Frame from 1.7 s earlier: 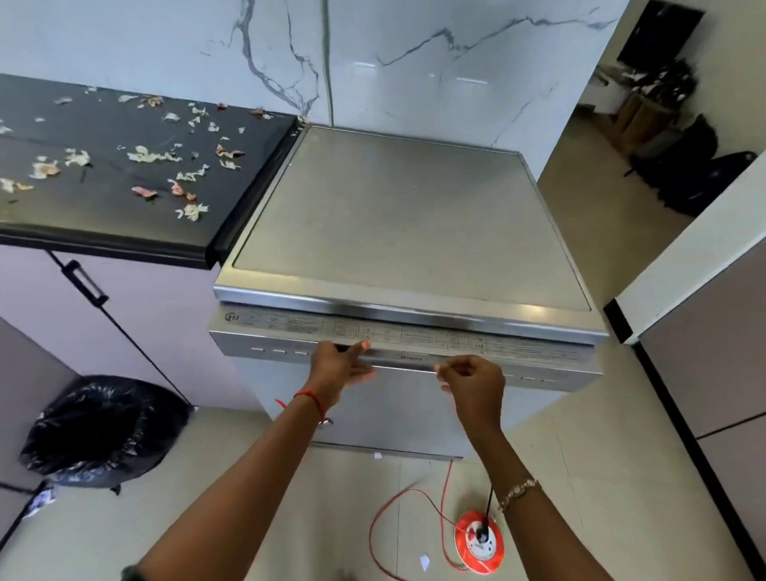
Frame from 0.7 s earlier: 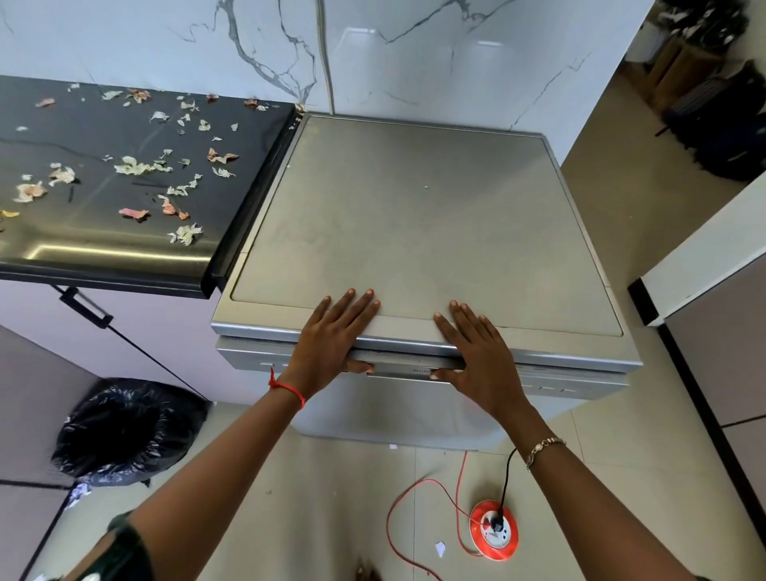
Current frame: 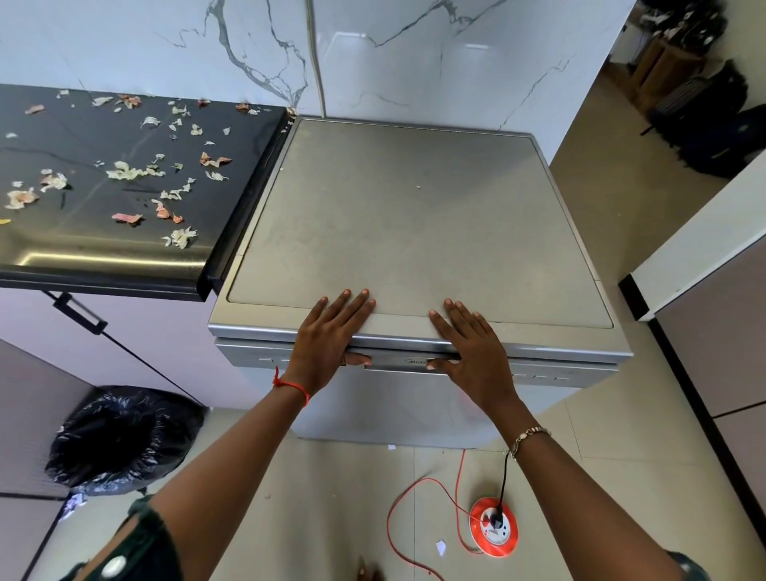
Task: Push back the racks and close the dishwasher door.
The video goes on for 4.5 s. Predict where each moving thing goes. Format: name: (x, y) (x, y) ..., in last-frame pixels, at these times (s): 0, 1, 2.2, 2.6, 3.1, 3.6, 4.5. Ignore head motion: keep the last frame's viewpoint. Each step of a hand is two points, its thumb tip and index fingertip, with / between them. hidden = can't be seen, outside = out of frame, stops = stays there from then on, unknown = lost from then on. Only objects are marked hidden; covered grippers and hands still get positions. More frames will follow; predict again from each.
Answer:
silver dishwasher door: (405, 393) (403, 392) hidden hidden hidden hidden (437, 394)
left hand: (370, 360)/(364, 304) (367, 354)/(369, 301) (303, 175)/(300, 156) (313, 141)/(310, 124) (327, 145)/(317, 125) (327, 145)/(317, 124) (293, 228)/(292, 207)
right hand: (430, 361)/(436, 311) (430, 356)/(434, 310) (360, 105)/(365, 118) outside outside outside (354, 140)/(368, 146)

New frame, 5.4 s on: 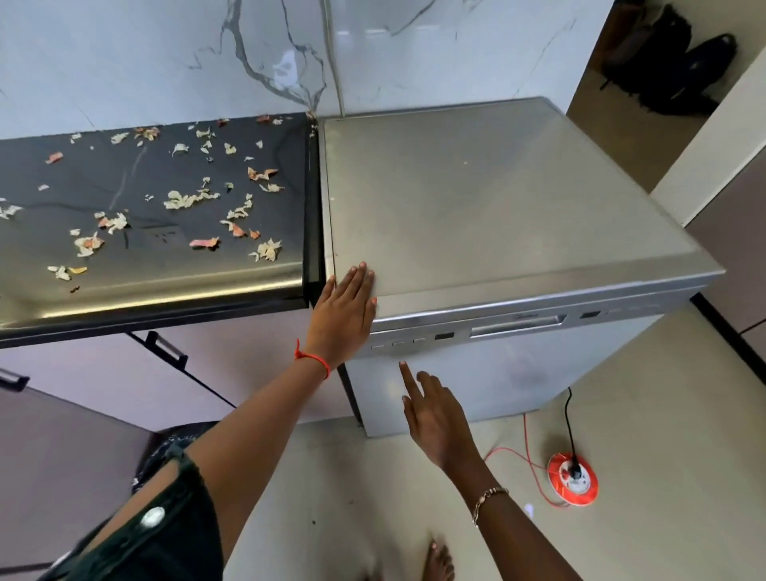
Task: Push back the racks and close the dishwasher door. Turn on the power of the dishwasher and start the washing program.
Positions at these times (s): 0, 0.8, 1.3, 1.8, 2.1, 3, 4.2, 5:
left hand: (370, 297)/(368, 268) (369, 301)/(367, 274) (367, 301)/(366, 275) (368, 301)/(366, 278) (368, 301)/(366, 277) (369, 301)/(367, 277) (435, 343)/(413, 303) (277, 291)/(255, 255)
right hand: (405, 406)/(405, 368) (393, 403)/(379, 355) (394, 402)/(380, 356) (409, 402)/(396, 355) (411, 397)/(401, 350) (423, 395)/(410, 354) (504, 315)/(492, 289) (336, 252)/(328, 222)

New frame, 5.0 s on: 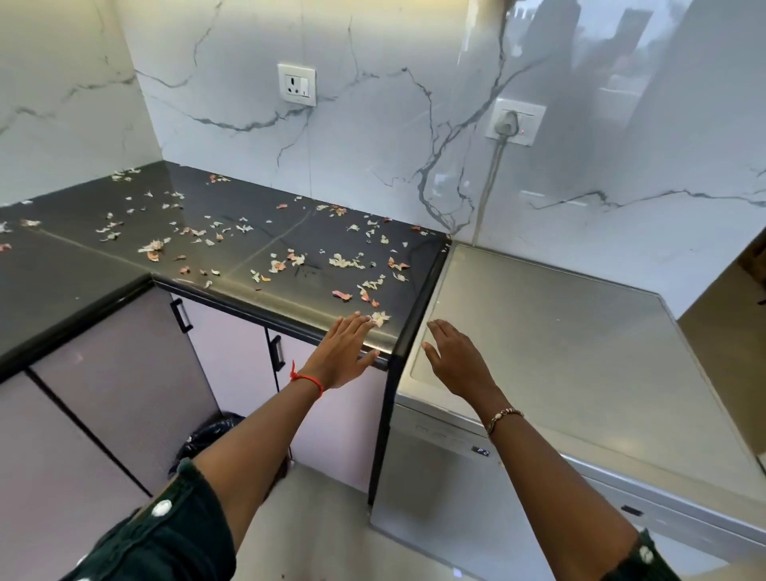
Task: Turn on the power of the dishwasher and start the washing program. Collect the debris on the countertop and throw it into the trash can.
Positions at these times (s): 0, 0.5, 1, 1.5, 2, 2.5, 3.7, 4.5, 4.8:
bunch of onion and garlic peels: (377, 316) (377, 316) (370, 301) (354, 301) (336, 303) (373, 297) (341, 289) (351, 283) (349, 281)
left hand: (376, 347)/(373, 318) (315, 306)/(315, 284) (326, 290)/(323, 271) (325, 276)/(324, 264) (324, 276)/(324, 265) (318, 259)/(327, 260) (340, 264)/(344, 258) (350, 257)/(352, 253) (347, 255)/(350, 250)
right hand: (425, 341)/(429, 318) (364, 310)/(377, 294) (347, 289)/(383, 282) (342, 277)/(356, 267) (333, 293)/(326, 284) (364, 273)/(364, 267) (363, 302)/(360, 304) (396, 262)/(402, 256) (398, 262)/(392, 263)

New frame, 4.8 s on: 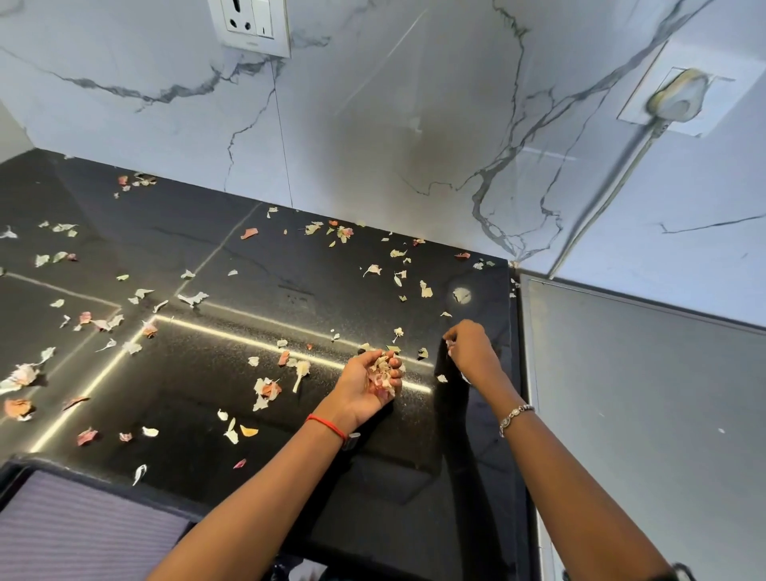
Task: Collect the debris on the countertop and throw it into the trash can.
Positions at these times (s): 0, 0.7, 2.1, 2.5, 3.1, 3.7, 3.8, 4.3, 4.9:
bunch of onion and garlic peels: (382, 374) (389, 374) (313, 385) (324, 390) (334, 398) (340, 396) (336, 396) (325, 398) (330, 402)
left hand: (386, 355)/(394, 356) (396, 352)/(414, 353) (317, 363)/(321, 363) (327, 368)/(333, 369) (335, 376)/(347, 373) (341, 373)/(354, 370) (338, 374)/(351, 372) (329, 378)/(343, 374) (334, 381)/(347, 378)
right hand: (464, 345)/(450, 340) (395, 374)/(376, 361) (382, 340)/(379, 326) (364, 378)/(352, 344) (382, 357)/(378, 347) (403, 352)/(380, 339) (407, 359)/(394, 342) (381, 391)/(383, 361) (384, 442)/(372, 430)

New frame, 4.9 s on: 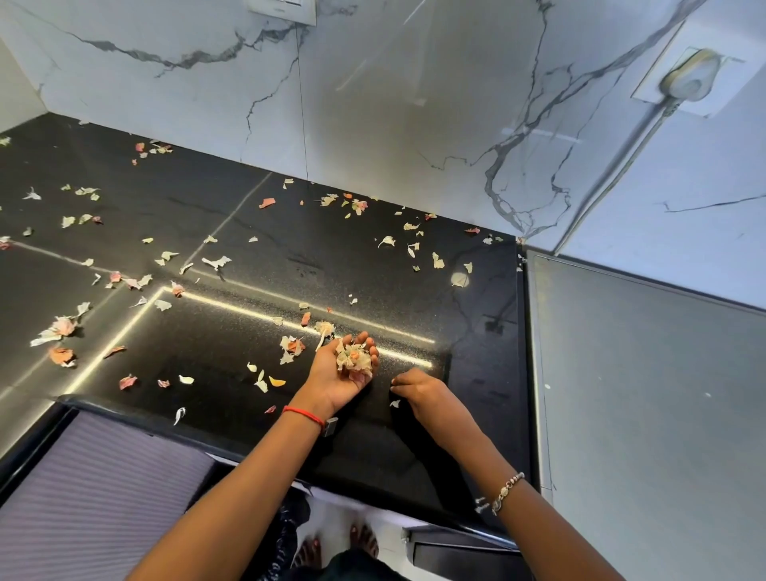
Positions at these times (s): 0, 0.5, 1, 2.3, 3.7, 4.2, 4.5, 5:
bunch of onion and garlic peels: (353, 357) (360, 363) (354, 362) (230, 385) (262, 364) (266, 358) (235, 367) (204, 389)
left hand: (356, 339)/(369, 335) (363, 342)/(376, 341) (356, 344)/(369, 343) (229, 362)/(237, 361) (259, 342)/(276, 334) (259, 340)/(276, 325) (226, 350)/(241, 334) (187, 373)/(208, 353)
right hand: (402, 395)/(389, 385) (372, 356)/(360, 343) (393, 405)/(386, 399) (308, 308)/(323, 287) (271, 323)/(264, 313) (299, 316)/(264, 303) (299, 346)/(291, 323) (251, 415)/(242, 378)

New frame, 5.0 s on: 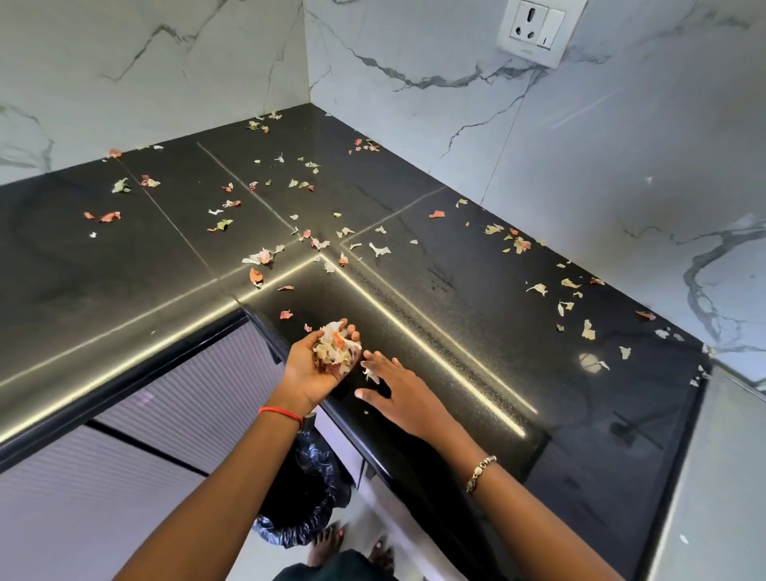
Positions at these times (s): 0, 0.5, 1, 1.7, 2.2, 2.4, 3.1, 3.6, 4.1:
bunch of onion and garlic peels: (335, 347) (338, 368) (346, 377) (334, 367) (313, 359) (309, 364) (309, 365) (286, 353) (252, 371)
left hand: (329, 328)/(350, 320) (332, 349)/(353, 340) (340, 358)/(361, 351) (329, 349)/(348, 340) (311, 341)/(329, 333) (304, 346)/(325, 338) (309, 345)/(328, 339) (281, 338)/(299, 329) (265, 346)/(271, 342)
right hand: (359, 388)/(363, 354) (397, 401)/(373, 382) (404, 350)/(402, 343) (359, 341)/(355, 324) (341, 397)/(375, 360) (346, 382)/(360, 348) (364, 422)/(360, 411) (354, 380)/(348, 380) (250, 362)/(240, 352)

